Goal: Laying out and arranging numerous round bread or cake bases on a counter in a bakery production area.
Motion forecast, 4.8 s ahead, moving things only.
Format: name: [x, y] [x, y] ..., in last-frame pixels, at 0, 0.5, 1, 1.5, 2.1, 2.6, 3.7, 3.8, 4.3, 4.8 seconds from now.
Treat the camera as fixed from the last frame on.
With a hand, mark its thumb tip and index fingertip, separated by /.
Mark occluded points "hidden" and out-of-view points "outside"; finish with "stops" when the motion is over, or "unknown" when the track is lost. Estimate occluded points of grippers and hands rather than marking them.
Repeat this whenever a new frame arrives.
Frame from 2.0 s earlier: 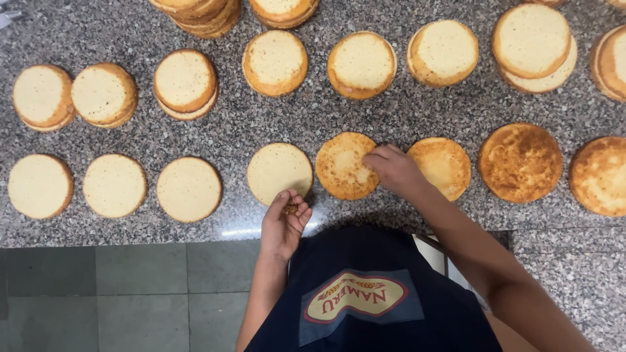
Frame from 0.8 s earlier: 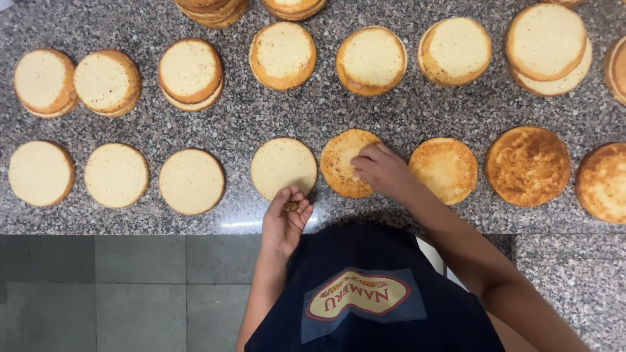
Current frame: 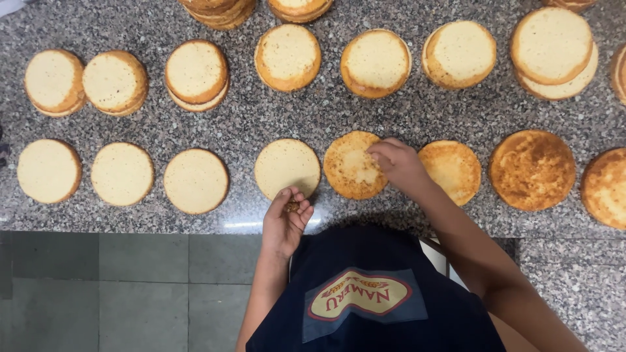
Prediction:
handful of brown cake crumbs: [291, 206] [292, 207] [294, 207] [299, 212] [305, 218] hidden hidden hidden hidden hidden
left hand: [286, 191]/[294, 191] [285, 193]/[293, 192] [287, 193]/[295, 193] [308, 195]/[324, 193] [300, 199]/[311, 201] [254, 201]/[262, 221] [198, 235]/[208, 249] [196, 235]/[206, 249] [198, 230]/[210, 244] [212, 224]/[225, 238]
right hand: [372, 157]/[368, 152] [373, 147]/[371, 147] [385, 142]/[380, 140] [317, 218]/[316, 213] [332, 192]/[327, 185] [343, 168]/[342, 161] [298, 218]/[296, 185] [298, 216]/[301, 176] [302, 187]/[306, 161] [289, 187]/[290, 178]

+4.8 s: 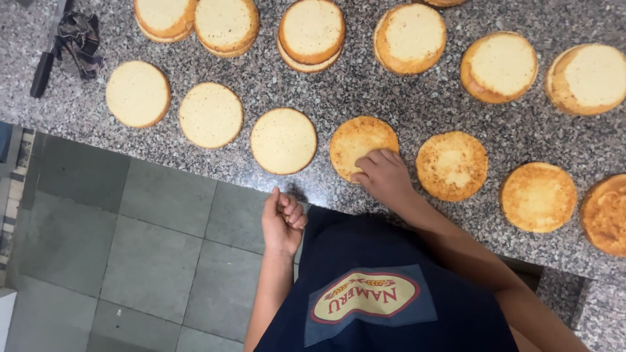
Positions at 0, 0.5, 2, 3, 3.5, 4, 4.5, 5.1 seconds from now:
handful of brown cake crumbs: hidden hidden hidden [282, 208] [284, 208] [313, 204] [304, 199] [302, 198]
left hand: [273, 189]/[282, 206] [272, 187]/[281, 203] [271, 180]/[279, 194] [271, 182]/[279, 196] [275, 182]/[284, 195] [311, 185]/[319, 189] [303, 184]/[311, 181] [301, 183]/[308, 181]
right hand: [355, 175]/[360, 167] [358, 167]/[361, 164] [343, 158]/[342, 153] [355, 158]/[357, 152] [354, 152]/[354, 152] [321, 199]/[320, 194] [368, 128]/[365, 121] [368, 128]/[364, 116]

